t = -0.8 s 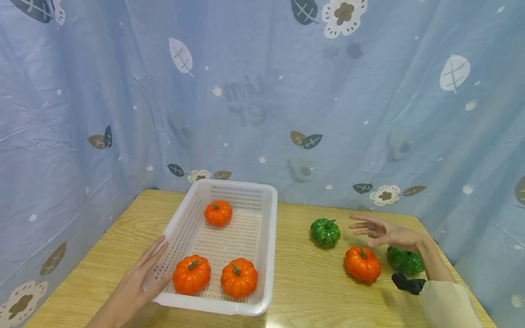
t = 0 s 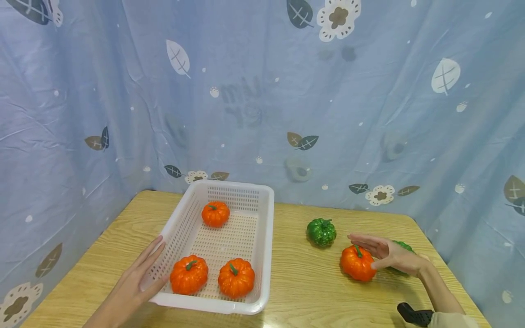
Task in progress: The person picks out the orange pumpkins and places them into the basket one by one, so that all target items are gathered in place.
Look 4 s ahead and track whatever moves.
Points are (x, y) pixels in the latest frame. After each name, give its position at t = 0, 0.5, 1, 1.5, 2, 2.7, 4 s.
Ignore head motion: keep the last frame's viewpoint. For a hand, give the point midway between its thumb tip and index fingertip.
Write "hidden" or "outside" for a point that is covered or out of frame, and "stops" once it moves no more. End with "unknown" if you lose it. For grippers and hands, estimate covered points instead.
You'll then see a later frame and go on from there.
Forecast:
orange toy pumpkin: (358, 263) (356, 263) (356, 251) (337, 229) (313, 213) (271, 197) hidden
right hand: (364, 252) (356, 259) (352, 248) (333, 225) (309, 209) (266, 194) unknown

